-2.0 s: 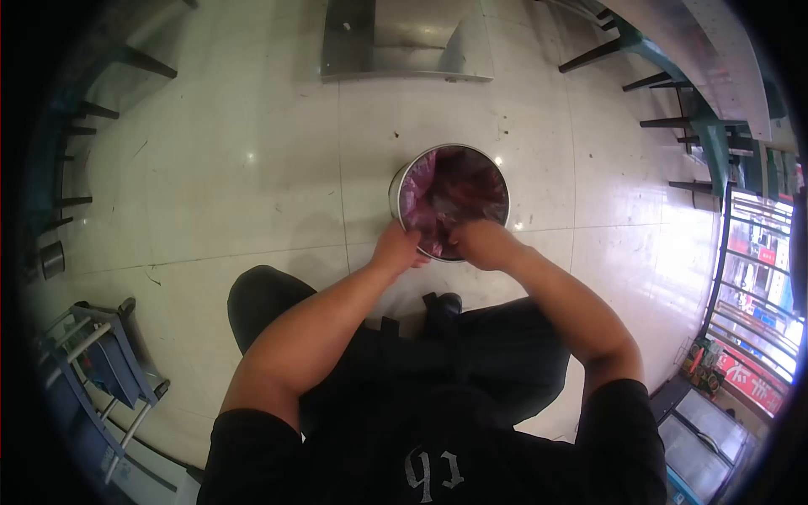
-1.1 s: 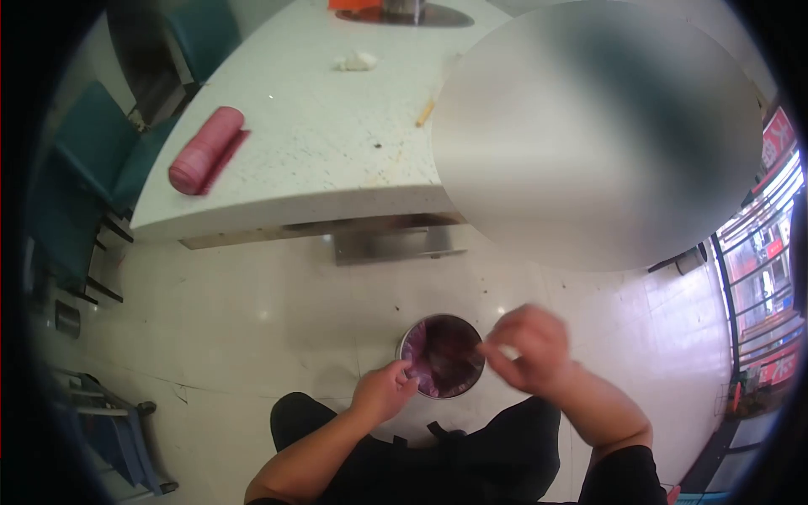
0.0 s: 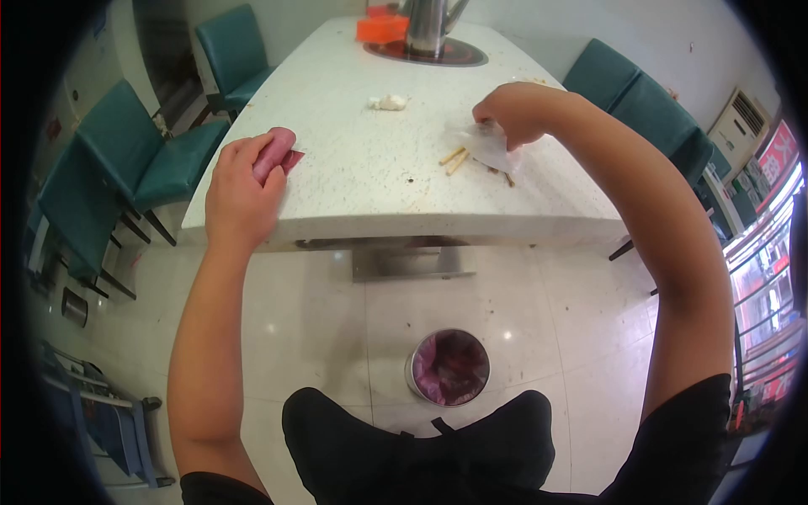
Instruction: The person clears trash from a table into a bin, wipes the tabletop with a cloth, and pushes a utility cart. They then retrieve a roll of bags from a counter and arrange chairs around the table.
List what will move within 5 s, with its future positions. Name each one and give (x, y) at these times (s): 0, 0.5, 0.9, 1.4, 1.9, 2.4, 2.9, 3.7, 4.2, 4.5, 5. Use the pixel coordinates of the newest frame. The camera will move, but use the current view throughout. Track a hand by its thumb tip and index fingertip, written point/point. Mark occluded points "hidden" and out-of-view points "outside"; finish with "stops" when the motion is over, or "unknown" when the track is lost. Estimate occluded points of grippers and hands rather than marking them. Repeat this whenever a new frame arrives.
crumpled plastic bag with chopsticks: (484, 145) (505, 216) (459, 361) (443, 362) (443, 369) (450, 372) stops
clear plastic wrapper: (531, 94) (531, 94) (531, 94) (531, 94) (531, 94) (531, 94) (530, 175) hidden hidden hidden hidden
crumpled white tissue: (386, 102) (386, 102) (386, 102) (386, 102) (386, 102) (386, 102) (386, 102) (386, 102) (385, 138) hidden hidden
left hand: (271, 170)/(269, 138) (272, 168)/(267, 137) (281, 165)/(278, 135) (272, 161)/(267, 133) (279, 166)/(274, 139) (270, 163)/(267, 136) (267, 160)/(261, 134) (271, 161)/(266, 137) (268, 163)/(262, 141) (270, 162)/(262, 138) (299, 153)/(293, 139)
right hand: (516, 145)/(487, 125) (539, 211)/(509, 181) (488, 361)/(481, 347) (477, 380)/(475, 367) (458, 372)/(446, 365) (554, 110)/(557, 98) (569, 218)/(567, 207) (438, 206)/(425, 172) (389, 147)/(384, 136) (481, 287)/(471, 275) (496, 385)/(482, 363)

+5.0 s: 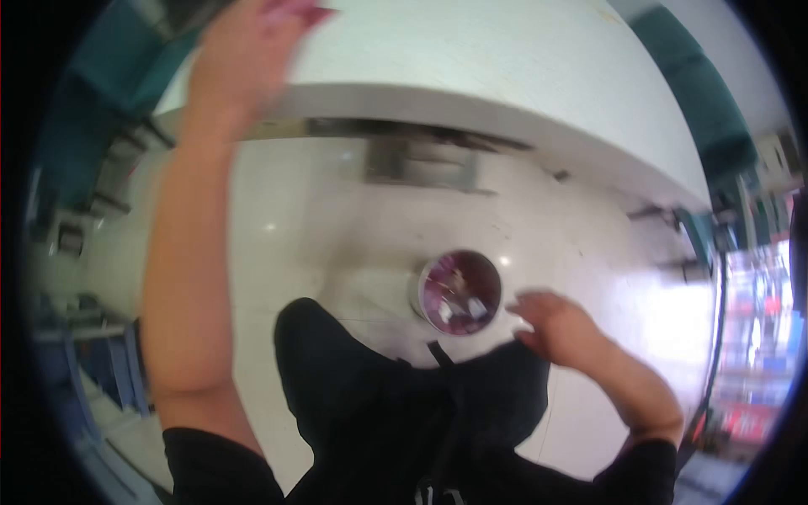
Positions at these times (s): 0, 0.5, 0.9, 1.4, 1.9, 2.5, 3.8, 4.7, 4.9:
pink roll of trash bags: (288, 11) outside (159, 467) (80, 415) (136, 478) (53, 295) outside outside outside
left hand: (332, 2)/outside outside (151, 473)/(163, 475) (77, 417)/(85, 416) (129, 475)/(142, 481) (53, 298)/(58, 294) outside outside outside
right hand: (523, 335)/(513, 307) outside/(470, 480) outside/(453, 502) unknown

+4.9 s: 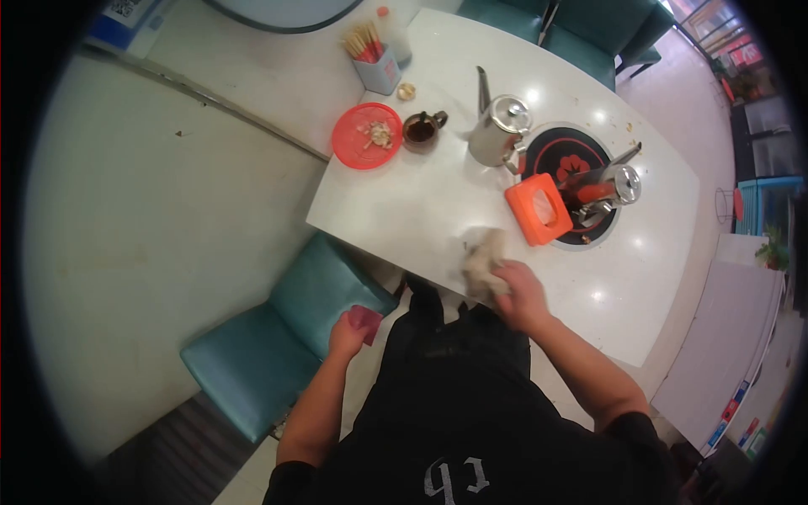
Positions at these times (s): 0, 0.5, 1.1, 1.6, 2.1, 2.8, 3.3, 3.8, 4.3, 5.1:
pink roll of trash bags: (364, 323) (315, 362) (401, 297) (552, 236) (366, 216) (351, 180) (344, 183) (365, 187) (348, 205) (387, 215)
tan wiping cloth: (484, 263) (397, 216) (605, 294) (623, 289) (620, 289) (620, 289) (620, 289) (620, 289) (620, 289) (628, 285)
orange tissue box: (539, 208) (539, 208) (539, 208) (534, 213) (344, 213) (337, 176) stops
steel kettle: (499, 130) (499, 130) (499, 130) (499, 130) (499, 130) (476, 85) (443, 31) stops
steel kettle: (610, 188) (610, 188) (610, 188) (610, 188) (610, 188) (610, 188) (610, 188) (610, 190) (517, 87) (475, 70)
left hand: (371, 328)/(358, 319) (319, 363)/(308, 356) (402, 305)/(394, 288) (540, 247)/(542, 233) (371, 219)/(350, 207) (352, 178)/(340, 168) (350, 187)/(339, 173) (367, 193)/(357, 174) (351, 212)/(341, 194) (390, 221)/(383, 202)
right hand: (500, 294)/(495, 272) (365, 241)/(357, 214) (591, 299)/(602, 282) (597, 295)/(619, 276) (558, 270)/(580, 243) (485, 109)/(494, 112) (484, 119)/(503, 110) (591, 200)/(588, 206) (507, 96)/(505, 105) (614, 286)/(632, 283)

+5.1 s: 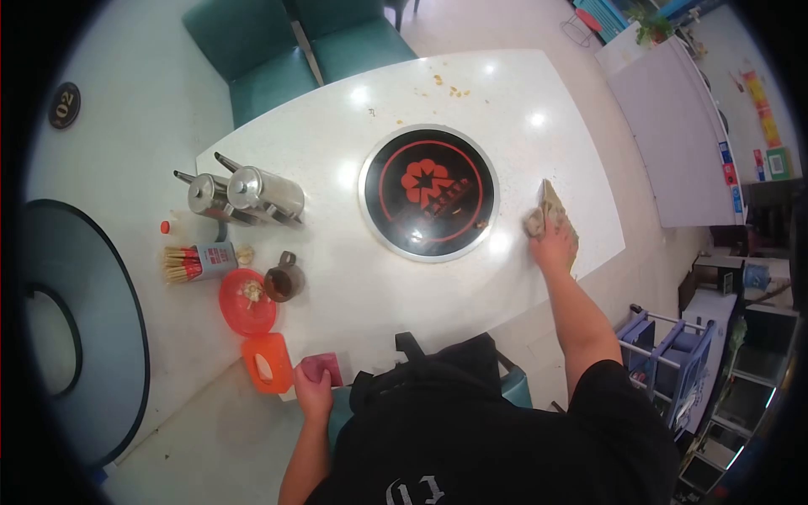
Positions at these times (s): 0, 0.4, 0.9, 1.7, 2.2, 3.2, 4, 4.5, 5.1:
pink roll of trash bags: (319, 369) (361, 359) (355, 375) (362, 355) (340, 353) (353, 343) (348, 359) (355, 363) (412, 373)
tan wiping cloth: (550, 223) (520, 191) (421, 235) (442, 208) (362, 105) (545, 115) (461, 125) (470, 195) (533, 167)
left hand: (325, 372)/(308, 363) (368, 361)/(350, 353) (363, 378)/(348, 372) (368, 358)/(350, 351) (349, 352)/(332, 351) (361, 346)/(343, 340) (356, 362)/(339, 359) (364, 366)/(346, 361) (420, 375)/(405, 370)
right hand: (539, 235)/(553, 216) (520, 219)/(525, 192) (416, 267)/(400, 251) (438, 249)/(420, 226) (338, 125)/(335, 105) (547, 99)/(552, 96) (443, 138)/(446, 118) (472, 217)/(473, 202) (519, 181)/(521, 160)

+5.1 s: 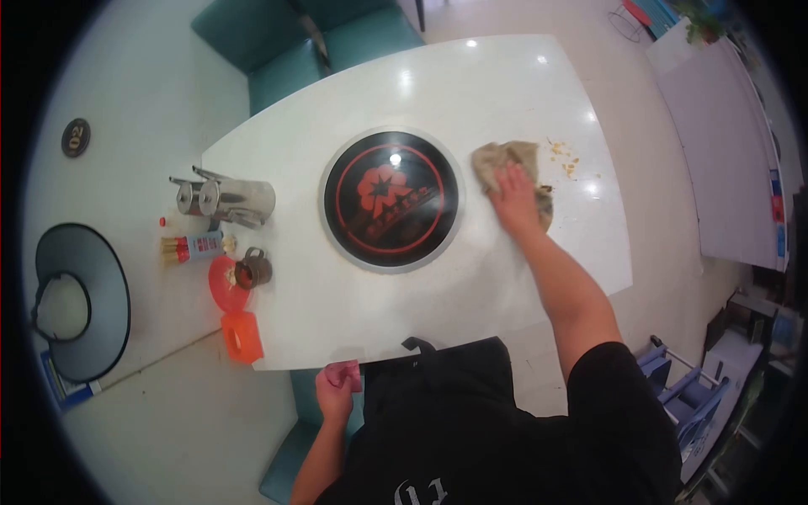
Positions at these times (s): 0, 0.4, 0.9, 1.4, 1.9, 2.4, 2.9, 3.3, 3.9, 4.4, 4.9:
pink roll of trash bags: (341, 375) (354, 406) (379, 436) (423, 407) (511, 363) (520, 364) (510, 383) (516, 377) (522, 373) (504, 380) (506, 379)
tan wiping cloth: (510, 177) (403, 309) (533, 279) (542, 280) (604, 222) (616, 156) (524, 223) (566, 144) (622, 140) (558, 249) (587, 167)
left hand: (348, 379)/(335, 371) (361, 409)/(348, 401) (384, 440)/(370, 434) (429, 410)/(418, 406) (517, 365)/(506, 358) (526, 367)/(516, 362) (519, 383)/(505, 380) (525, 378)/(513, 372) (529, 376)/(519, 372) (512, 381)/(498, 377) (513, 382)/(500, 380)
right hand: (492, 193)/(497, 167) (402, 333)/(389, 320) (533, 306)/(520, 288) (540, 307)/(528, 293) (612, 244)/(602, 237) (627, 173)/(622, 160) (525, 248)/(509, 236) (561, 161)/(552, 140) (625, 158)/(628, 138) (566, 279)/(549, 264) (577, 197)/(571, 172)

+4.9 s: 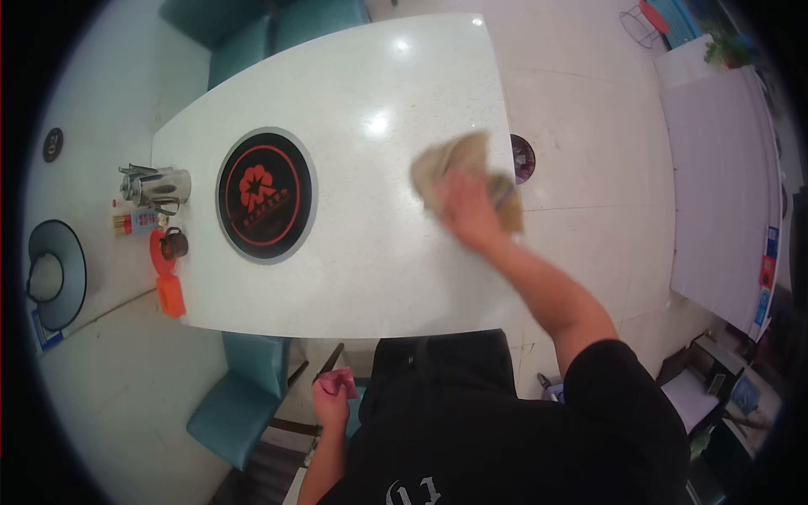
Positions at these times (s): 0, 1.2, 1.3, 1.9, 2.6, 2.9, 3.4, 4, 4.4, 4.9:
pink roll of trash bags: (336, 383) (336, 401) (337, 402) (322, 369) (329, 386) (335, 378) (331, 363) (348, 387) (339, 384) (340, 389)
tan wiping cloth: (465, 181) (350, 169) (376, 109) (545, 141) (354, 58) (461, 47) (496, 240) (486, 138) (510, 284) (537, 409)
left hand: (343, 387)/(330, 382) (346, 404)/(332, 402) (345, 407)/(332, 406) (328, 374)/(317, 363) (335, 391)/(324, 389) (337, 387)/(328, 383) (337, 372)/(324, 363) (354, 392)/(344, 385) (344, 389)/(333, 383) (343, 388)/(338, 382)
right hand: (443, 214)/(438, 185) (345, 209)/(329, 185) (350, 137)/(351, 108) (551, 126)/(554, 132) (336, 77)/(339, 50) (439, 51)/(452, 28) (488, 273)/(498, 243) (483, 168)/(489, 137) (515, 311)/(518, 291) (540, 406)/(547, 400)

